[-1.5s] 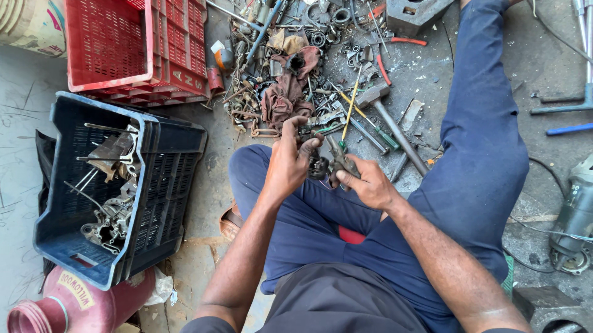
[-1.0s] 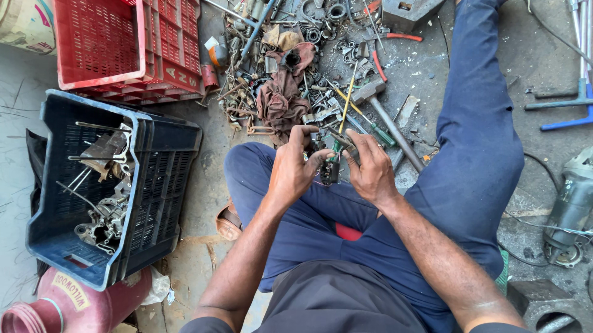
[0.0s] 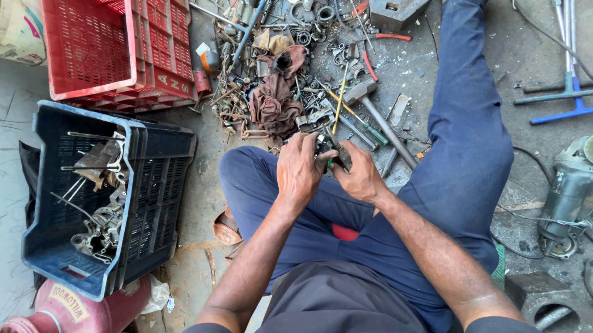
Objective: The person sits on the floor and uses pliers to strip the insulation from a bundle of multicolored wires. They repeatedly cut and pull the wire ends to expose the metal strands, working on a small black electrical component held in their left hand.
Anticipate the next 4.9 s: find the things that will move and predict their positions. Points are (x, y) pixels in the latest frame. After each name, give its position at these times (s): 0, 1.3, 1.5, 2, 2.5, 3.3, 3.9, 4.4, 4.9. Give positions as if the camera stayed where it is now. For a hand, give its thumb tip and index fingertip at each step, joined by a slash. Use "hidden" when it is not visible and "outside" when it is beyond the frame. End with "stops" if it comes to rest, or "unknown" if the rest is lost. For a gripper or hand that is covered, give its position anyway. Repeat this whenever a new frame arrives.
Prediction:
metal pliers: (341, 154) (340, 145) (339, 147) (337, 146) (329, 150) (327, 153) (331, 150) (338, 143) (338, 144)
black electrical component with multicolored wires: (324, 148) (325, 153) (328, 154) (331, 170) (325, 175) (327, 181) (324, 179) (320, 162) (324, 154)
left hand: (336, 151)/(316, 130) (333, 140)/(319, 132) (325, 129)/(320, 136) (315, 128)/(321, 144) (303, 134)/(316, 154) (304, 142)/(315, 158) (303, 138)/(316, 153) (301, 133)/(319, 140) (305, 129)/(322, 136)
right hand: (334, 166)/(334, 155) (335, 156)/(340, 149) (336, 156)/(341, 149) (337, 156)/(342, 145) (334, 160)/(339, 148) (329, 161)/(335, 154) (330, 157)/(336, 150) (340, 153)/(341, 134) (352, 158)/(346, 130)

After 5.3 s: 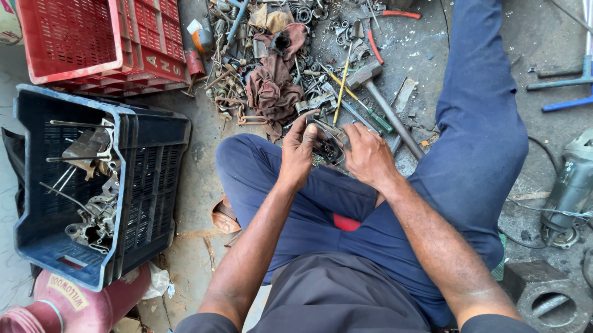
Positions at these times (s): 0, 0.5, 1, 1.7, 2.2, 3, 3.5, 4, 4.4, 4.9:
metal pliers: (337, 136) (341, 133) (341, 146) (342, 133) (342, 133) (343, 130) (336, 151) (342, 145) (346, 142) (349, 142)
black electrical component with multicolored wires: (324, 148) (315, 157) (310, 134) (309, 127) (312, 133) (315, 134) (311, 148) (324, 146) (329, 133) (330, 123)
left hand: (315, 125)/(319, 112) (322, 129)/(320, 127) (325, 141)/(315, 116) (301, 112)/(306, 92) (314, 116)/(314, 106) (322, 129)/(321, 99) (328, 116)/(327, 123) (316, 110)/(319, 124) (309, 106)/(326, 120) (310, 105)/(326, 116)
right hand: (347, 148)/(345, 127) (350, 143)/(355, 132) (332, 168)/(336, 161) (341, 143)/(344, 121) (343, 142)/(344, 118) (351, 139)/(348, 123) (333, 174)/(335, 160) (332, 162)/(342, 150) (341, 154)/(341, 146) (338, 154)/(340, 151)

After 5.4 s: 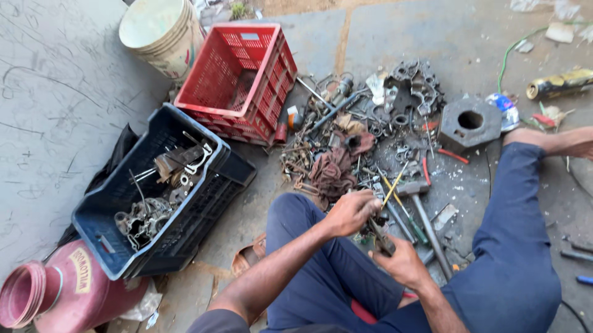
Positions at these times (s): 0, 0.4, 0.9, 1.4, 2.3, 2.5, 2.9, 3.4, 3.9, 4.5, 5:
metal pliers: (382, 240) (380, 243) (378, 248) (376, 243) (372, 234) (368, 228) (375, 230) (381, 231) stops
black electrical component with multicolored wires: (372, 225) (366, 236) (368, 239) (377, 225) (373, 214) (372, 211) (371, 215) (376, 214) (371, 215) (368, 215) (366, 212)
left hand: (378, 202)/(375, 207) (386, 214)/(376, 218) (382, 202)/(378, 223) (368, 192)/(378, 213) (365, 179)/(368, 192) (358, 181)/(369, 200) (375, 213)/(374, 190) (374, 217)/(378, 191) (372, 215)/(378, 192) (367, 213)/(376, 193) (366, 214)/(369, 200)
right hand: (371, 252)/(375, 245) (370, 260)/(377, 253) (366, 272)/(371, 263) (363, 266)/(370, 263) (354, 250)/(359, 252) (352, 252)/(355, 248) (358, 245)/(358, 243) (374, 239)/(375, 228) (371, 241)/(371, 228) (370, 241)/(371, 229) (374, 239)/(379, 223)

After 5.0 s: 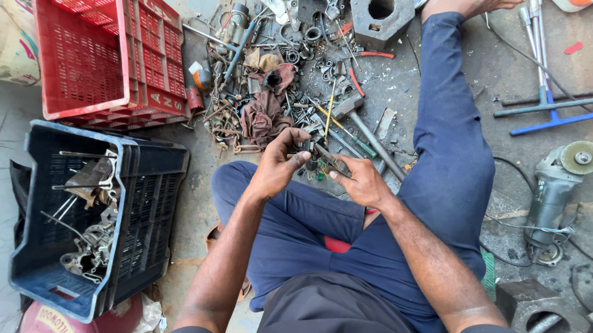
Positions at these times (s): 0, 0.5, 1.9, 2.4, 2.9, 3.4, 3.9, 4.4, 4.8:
metal pliers: (335, 163) (325, 172) (322, 168) (322, 168) (330, 164) (324, 170) (318, 174) (318, 181) (332, 175)
black electrical component with multicolored wires: (309, 153) (285, 142) (298, 150) (310, 147) (321, 128) (313, 150) (315, 148) (335, 156) (324, 147)
left hand: (310, 154)/(308, 139) (297, 142)/(288, 130) (302, 152)/(298, 138) (305, 146)/(302, 134) (309, 145)/(311, 136) (304, 154)/(303, 139) (304, 135)/(302, 139) (302, 139)/(312, 141) (283, 140)/(295, 144)
right hand: (330, 174)/(331, 154) (321, 185)/(309, 175) (319, 180)/(315, 167) (314, 180)/(319, 171) (322, 173)/(334, 161) (316, 179)/(321, 164) (309, 185)/(315, 175) (317, 197)/(313, 206) (332, 192)/(326, 200)

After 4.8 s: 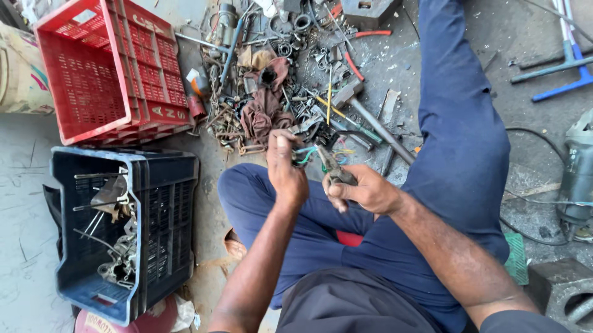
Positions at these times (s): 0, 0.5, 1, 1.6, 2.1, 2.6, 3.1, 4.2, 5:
metal pliers: (334, 169) (322, 176) (321, 177) (322, 177) (323, 174) (323, 177) (322, 188) stops
black electrical component with multicolored wires: (323, 141) (299, 152) (310, 157) (313, 158) (314, 156) (316, 159) (331, 156) (317, 162) (325, 162)
left hand: (280, 138)/(294, 141) (277, 142)/(284, 143) (288, 147)/(289, 145) (294, 148)/(292, 146) (290, 147)/(290, 147) (287, 149)/(289, 147) (285, 151)/(296, 149) (290, 158)/(288, 160) (287, 155)/(293, 157)
right hand: (333, 188)/(331, 195) (325, 191)/(316, 177) (318, 191)/(316, 173) (319, 190)/(316, 167) (324, 186)/(323, 160) (319, 189)/(322, 170) (319, 206)/(321, 212) (318, 197)/(321, 178) (311, 208)/(318, 202)

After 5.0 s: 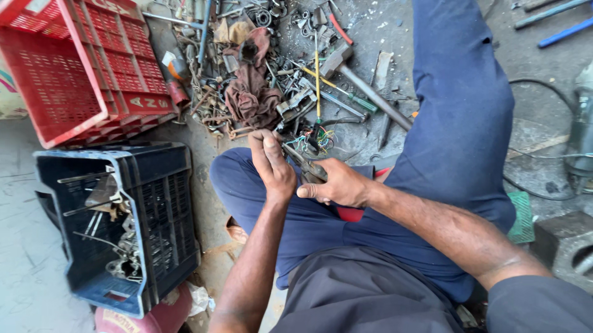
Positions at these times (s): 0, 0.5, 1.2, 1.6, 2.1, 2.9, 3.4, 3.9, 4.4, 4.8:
black electrical component with multicolored wires: (310, 142) (316, 138) (311, 131) (305, 141) (311, 142) (299, 142) (298, 143) (296, 148) stops
left hand: (268, 139)/(276, 139) (273, 129)/(282, 125) (268, 124)/(286, 144) (264, 124)/(287, 127) (273, 143)/(297, 137) (258, 134)/(285, 133) (280, 140)/(287, 151) (299, 167)/(295, 159) (287, 162)/(286, 158) (280, 156)/(284, 158)
right hand: (299, 191)/(307, 184) (312, 190)/(315, 189) (299, 194)/(314, 184) (305, 183)/(313, 159) (308, 199)/(323, 188) (304, 196)/(311, 181) (306, 179)/(314, 163) (313, 173)/(321, 161) (306, 184)/(310, 167) (309, 175)/(317, 161)

